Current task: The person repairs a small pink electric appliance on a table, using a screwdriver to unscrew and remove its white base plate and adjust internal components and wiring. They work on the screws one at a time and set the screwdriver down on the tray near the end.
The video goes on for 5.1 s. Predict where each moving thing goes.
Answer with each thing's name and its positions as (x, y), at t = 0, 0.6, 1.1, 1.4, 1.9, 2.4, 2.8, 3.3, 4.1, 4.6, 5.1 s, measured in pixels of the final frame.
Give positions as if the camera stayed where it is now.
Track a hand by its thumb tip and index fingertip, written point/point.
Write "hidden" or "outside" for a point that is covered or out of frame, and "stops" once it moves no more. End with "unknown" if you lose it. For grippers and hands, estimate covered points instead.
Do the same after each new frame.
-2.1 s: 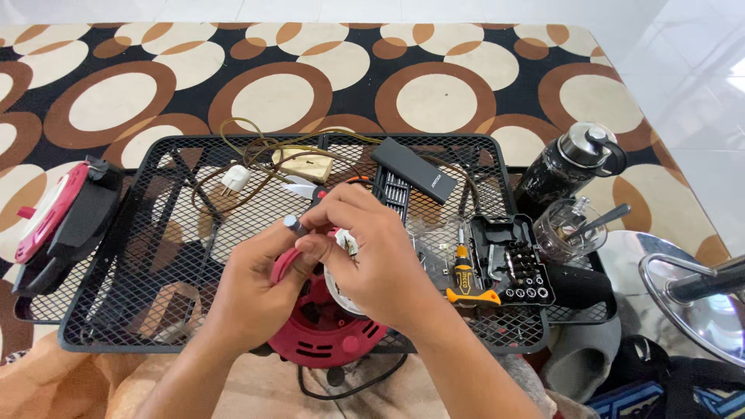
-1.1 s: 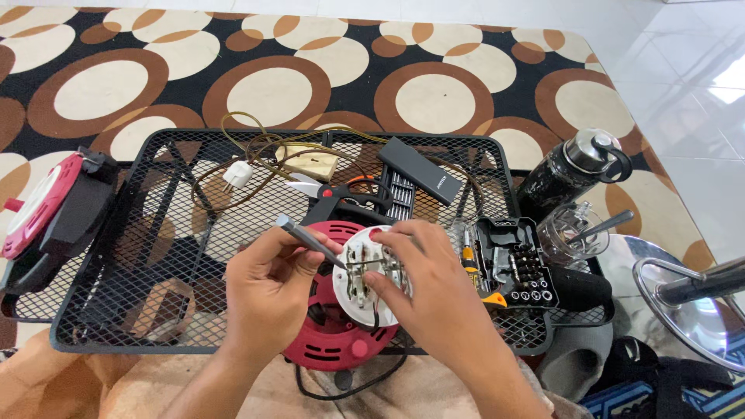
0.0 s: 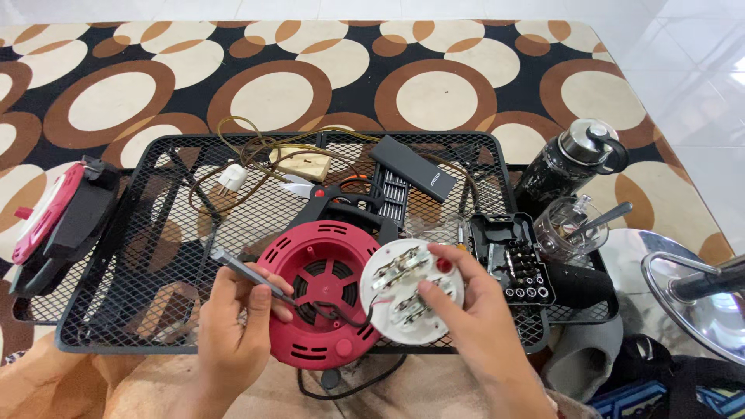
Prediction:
gray precision screwdriver: (256, 279) (238, 267) (337, 218) (383, 239) (383, 238) (420, 215) (418, 214) (414, 217) (411, 225) (379, 216) (366, 215)
round white socket plate: (411, 291) (359, 278) (359, 280) (356, 285) (353, 282) (379, 281) (385, 280) (384, 280) (385, 280) (367, 280) (368, 281)
pink and black cable reel body: (325, 292) (304, 300) stops
left hand: (264, 284)/(266, 278) (243, 275)/(247, 269) (338, 247)/(337, 232) (359, 260)/(363, 245) (359, 299)/(349, 236) (380, 297)/(366, 239) (390, 298)/(377, 241) (388, 299)/(377, 240) (382, 291)/(371, 242) (385, 236)/(371, 203) (355, 223)/(361, 213)
right hand: (422, 288)/(424, 252) (369, 262)/(359, 236) (369, 251)/(366, 218) (358, 245)/(347, 226) (379, 235)/(358, 229) (404, 228)/(403, 217) (398, 224)/(402, 218) (392, 226)/(397, 217) (379, 225)/(395, 234) (354, 230)/(362, 223) (359, 232)/(363, 233)

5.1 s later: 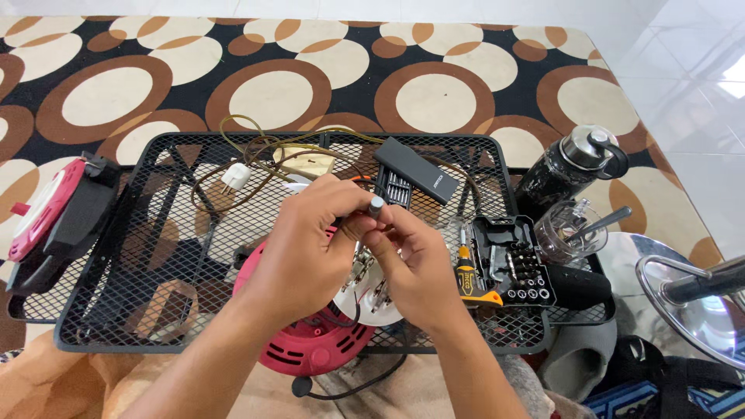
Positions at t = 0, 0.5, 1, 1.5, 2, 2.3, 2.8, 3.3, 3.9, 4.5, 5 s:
gray precision screwdriver: (371, 216) (372, 210) (379, 207) (381, 208) (387, 203) (383, 205) (389, 206) (373, 215) (433, 243) (505, 272) (459, 267)
round white socket plate: (372, 280) (372, 280) (372, 280) (372, 280) (372, 280) (372, 280) (372, 280) (371, 282) (346, 276) (331, 258) (335, 258)
left hand: (360, 224)/(367, 214) (385, 218)/(380, 205) (383, 215)/(399, 198) (373, 216)/(382, 203) (393, 225)/(386, 197) (385, 218)/(388, 203) (388, 216)/(408, 210) (347, 243)/(378, 189) (324, 277)/(346, 235) (309, 263)/(319, 225) (314, 263)/(323, 223)
right hand: (364, 233)/(367, 235) (360, 233)/(364, 217) (367, 235)/(362, 218) (360, 238)/(373, 233) (373, 227)/(369, 228) (364, 233)/(366, 217) (371, 233)/(369, 235) (354, 238)/(364, 237) (402, 244)/(401, 228) (480, 280)/(487, 267) (455, 282)/(453, 259)

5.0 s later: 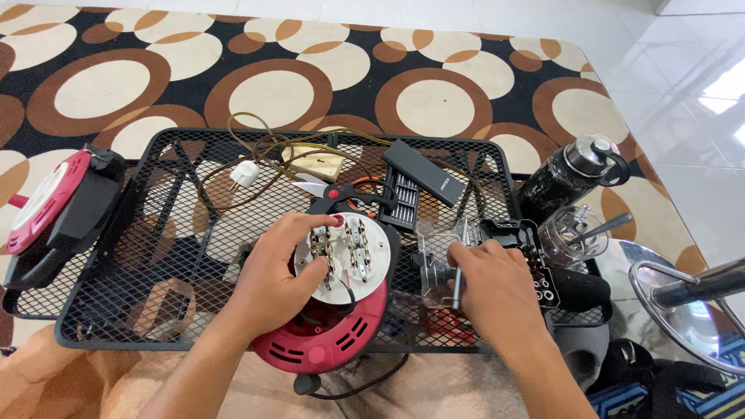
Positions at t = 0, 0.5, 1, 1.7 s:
gray precision screwdriver: (460, 270) (451, 269) (441, 265) hidden
left hand: (321, 263)/(330, 224) (313, 268)/(324, 228) (300, 267)/(315, 227) (303, 268)/(317, 228)
right hand: (456, 285)/(454, 262) (462, 278)/(446, 264) (448, 281)/(433, 260) (457, 266)/(448, 250)

